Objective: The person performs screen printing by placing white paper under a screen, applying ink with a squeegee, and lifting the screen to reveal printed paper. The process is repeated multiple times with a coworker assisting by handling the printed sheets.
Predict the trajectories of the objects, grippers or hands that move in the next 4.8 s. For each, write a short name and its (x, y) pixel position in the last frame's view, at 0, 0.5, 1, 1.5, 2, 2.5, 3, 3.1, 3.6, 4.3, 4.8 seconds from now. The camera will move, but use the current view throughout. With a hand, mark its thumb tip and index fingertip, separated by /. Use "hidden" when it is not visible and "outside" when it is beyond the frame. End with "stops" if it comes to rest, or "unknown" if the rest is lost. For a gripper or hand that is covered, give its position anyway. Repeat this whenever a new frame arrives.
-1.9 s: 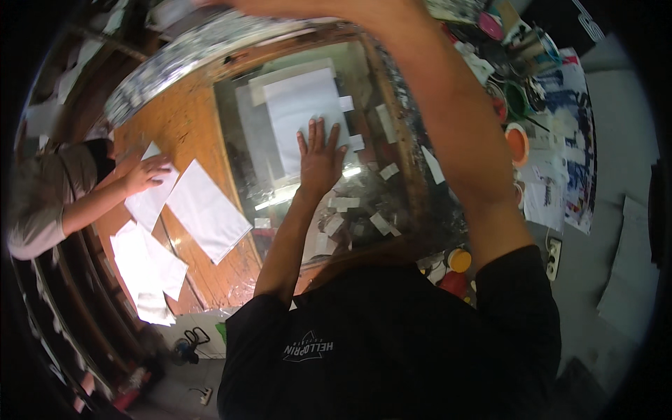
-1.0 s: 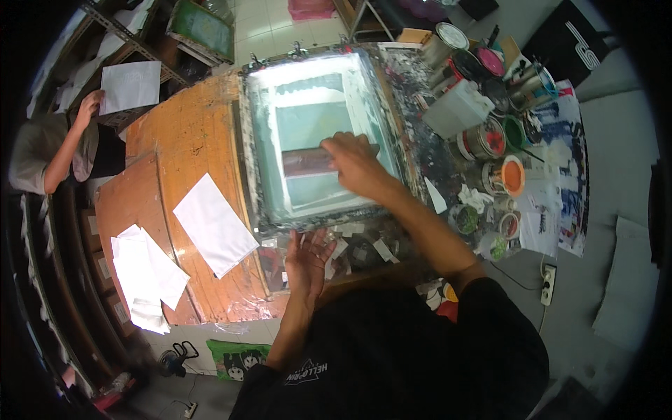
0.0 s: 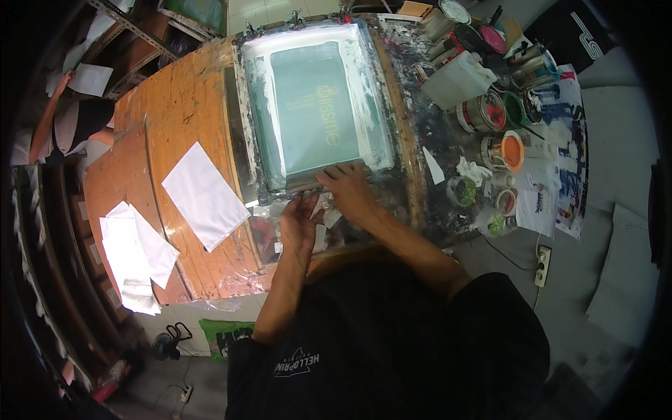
hinged screen printing frame: (313, 108) (309, 74) (266, 17) (280, 11) (247, 6) (299, 50) (315, 105) (315, 105) (315, 105) (317, 64) (276, 2)
squeegee: (326, 175) (298, 94) (281, 57) (261, 13) outside (271, 19) (325, 159) (321, 148) (304, 60) (310, 86) (321, 1)
white sheet: hidden hidden (313, 107) (92, 84) stops
white sheet: (205, 195) (205, 195) (205, 195) (237, 167) (316, 113) (323, 122) hidden hidden hidden hidden (311, 116)
left hand: (295, 199)/(302, 194) (248, 157)/(258, 143) (249, 106)/(248, 102) (276, 187)/(255, 171) (329, 156)/(316, 136) (322, 168)/(306, 144) (288, 191)/(299, 194) (286, 192)/(299, 196) (286, 193)/(299, 201) (261, 163)/(261, 141) (260, 100)/(261, 98)
right hand: (336, 187)/(319, 171) (286, 104)/(309, 78) outside outside outside (263, 25)/(293, 17) (331, 155)/(309, 134) (329, 153)/(307, 133) (308, 67)/(291, 47) (296, 108)/(303, 61) outside

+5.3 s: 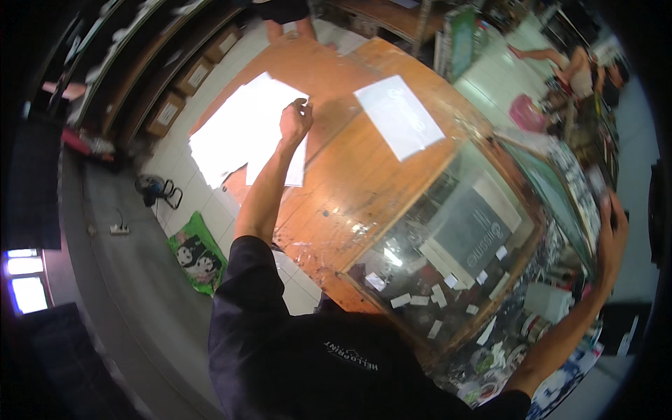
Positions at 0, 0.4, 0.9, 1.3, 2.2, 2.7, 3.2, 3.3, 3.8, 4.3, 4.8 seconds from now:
hinged screen printing frame: (556, 199) (561, 197) (556, 197) (546, 198) (553, 207) (553, 213) (559, 214) (562, 220) (569, 207) (529, 239) (480, 229)
squeegee: (601, 189) (613, 206) (603, 210) (597, 211) (584, 204) (580, 202) (585, 195) (587, 193) (592, 198) (515, 256) (517, 192)
stack of white sheets: (250, 131) (259, 136) (275, 154) (290, 160) (306, 159) (312, 161) stops
white sheet: hidden hidden hidden hidden (393, 194) (385, 184) (475, 226) (480, 232) (476, 239) (473, 267) hidden
left hand: (309, 106)/(302, 101) (232, 121)/(221, 115) (264, 147)/(243, 139) (299, 164)/(275, 150) (372, 177)/(375, 167) (375, 166)/(379, 159) (445, 256)/(461, 251) (453, 263)/(467, 255) (447, 268)/(459, 246) (450, 279)/(456, 252) (419, 264)/(417, 265)
right hand: (604, 200)/(609, 190) (614, 213)/(614, 207) (603, 215)/(602, 207) (598, 213)/(600, 207) (585, 206)/(595, 201) (579, 206)/(585, 202) (589, 204)/(589, 207) (595, 205)/(587, 223) (598, 202)/(587, 227) (513, 247)/(530, 238) (515, 197)/(515, 184)

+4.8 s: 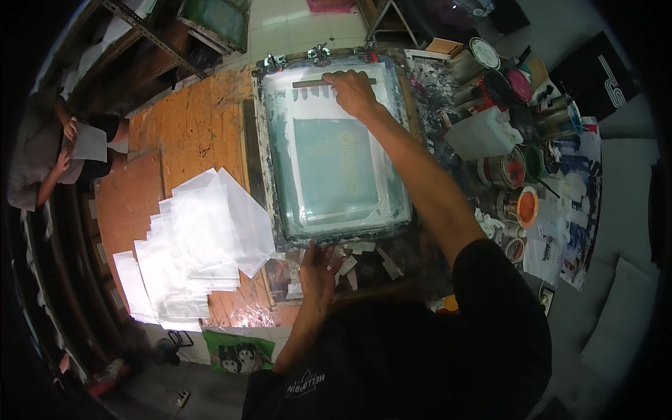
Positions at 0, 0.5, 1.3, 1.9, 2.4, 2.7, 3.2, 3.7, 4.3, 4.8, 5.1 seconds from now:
hinged screen printing frame: (336, 152) (336, 152) (327, 129) (290, 64) (297, 66) (265, 66) (353, 143) (335, 153) (335, 153) (343, 164) (319, 127)
squeegee: (334, 83) (339, 181) (306, 100) (285, 78) (263, 56) (248, 41) (343, 185) (341, 201) (327, 101) (351, 210) (302, 74)
white sheet: hidden hidden (346, 183) (225, 180) (161, 191) stops
white sheet: (239, 223) (239, 223) (239, 223) (239, 223) (334, 165) (338, 167) (345, 217) hidden hidden hidden (342, 180)
left hand: (311, 244)/(318, 239) (310, 247)/(318, 240) (271, 135)/(268, 130) (184, 190)/(168, 196) (355, 199)/(345, 173) (346, 208)/(335, 187) (317, 246)/(304, 216) (302, 238)/(312, 238) (301, 239)/(312, 237) (291, 257)/(298, 254) (281, 130)/(283, 126)
right hand: (338, 89)/(324, 80) (348, 194)/(331, 180) (266, 107)/(310, 79) (297, 12)/(380, 29) (257, 32)/(322, 35) (302, 24)/(326, 39) (309, 188)/(327, 154) (346, 206)/(330, 187) (329, 111)/(316, 91) (332, 227)/(331, 197) (307, 73)/(342, 67)

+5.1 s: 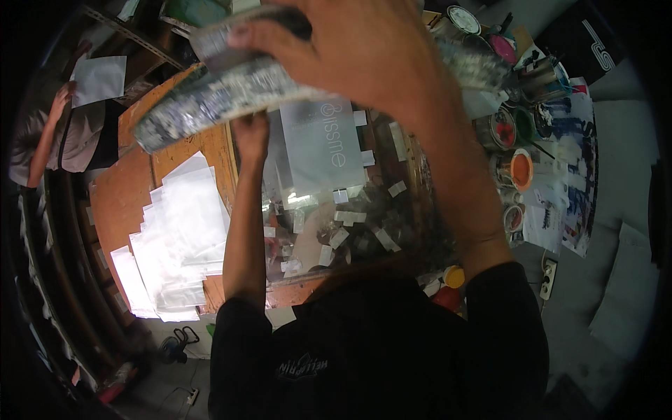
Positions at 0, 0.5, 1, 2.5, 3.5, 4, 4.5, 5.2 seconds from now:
hinged screen printing frame: (284, 79) (244, 33) (266, 39) (318, 129) (317, 101) (232, 43) (299, 29) (254, 42)
squeegee: (262, 31) hidden hidden (310, 83) (302, 145) hidden hidden hidden
white sheet: (320, 142) (212, 160) (147, 206) (147, 206) (147, 206) hidden hidden hidden
white sheet: hidden hidden (253, 192) hidden hidden (320, 128) (64, 134) (64, 134)
white sheet: hidden hidden hidden hidden hidden hidden (182, 260) (332, 132)
left hand: (263, 106)/(264, 102) (179, 167)/(172, 167) (332, 164)/(323, 142) (295, 224)/(306, 217) (249, 201)/(257, 182) (268, 116)/(268, 113) (204, 236)/(182, 234) (347, 162)/(333, 139)
right hand: (265, 27)/(302, 24) outside outside (316, 83)/(305, 78) (286, 162)/(310, 123) outside outside outside

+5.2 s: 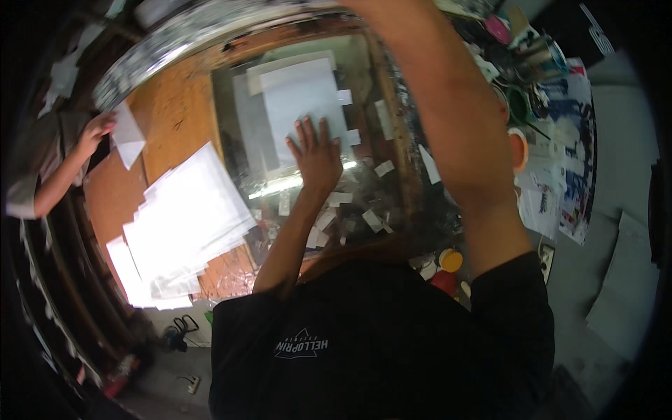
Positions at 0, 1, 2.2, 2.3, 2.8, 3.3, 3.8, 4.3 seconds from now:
hinged screen printing frame: (220, 26) (305, 108) (304, 105) (304, 104) (251, 42) (213, 26) (220, 22) (233, 12)
squeegee: hidden (308, 155) (306, 134) (311, 157) (227, 3) outside outside outside
white sheet: (306, 109) hidden hidden hidden (304, 118) (164, 163) (72, 97) (72, 97)
white sheet: hidden hidden hidden hidden hidden hidden (296, 125) (325, 117)
left hand: (333, 142)/(318, 120) (269, 202)/(281, 188) (277, 198)/(292, 198) (273, 201)/(283, 199) (256, 87)/(253, 82) (154, 188)/(142, 192) (333, 132)/(318, 110) (324, 165)/(313, 145)
right hand: outside (302, 158)/(296, 133) (311, 140)/(289, 116) (308, 161)/(286, 136) outside outside outside outside

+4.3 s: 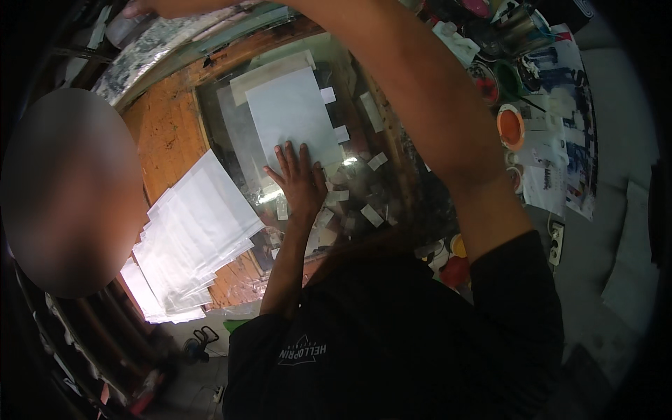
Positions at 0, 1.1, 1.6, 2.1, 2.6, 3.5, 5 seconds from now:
hinged screen printing frame: (178, 42) (287, 113) (287, 113) (249, 90) (198, 47) (171, 52) (287, 111)
squeegee: (131, 23) (279, 81) (306, 177) (198, 79) (172, 67) (121, 47) (273, 79)
white sheet: (293, 122) hidden hidden (280, 143) (227, 135) (54, 171) (54, 171)
white sheet: hidden hidden hidden hidden (182, 208) (296, 113) hidden
left hand: (316, 165)/(303, 147) (281, 211)/(294, 204) (279, 207)/(287, 199) (214, 126)/(213, 110) (184, 150)/(182, 149) (312, 159)/(299, 140) (273, 204)/(281, 198)
right hand: outside (286, 85)/(274, 83) (315, 186)/(297, 173) (175, 105)/(216, 63) (131, 29)/(205, 7) (151, 11)/(181, 0) (281, 82)/(257, 67)

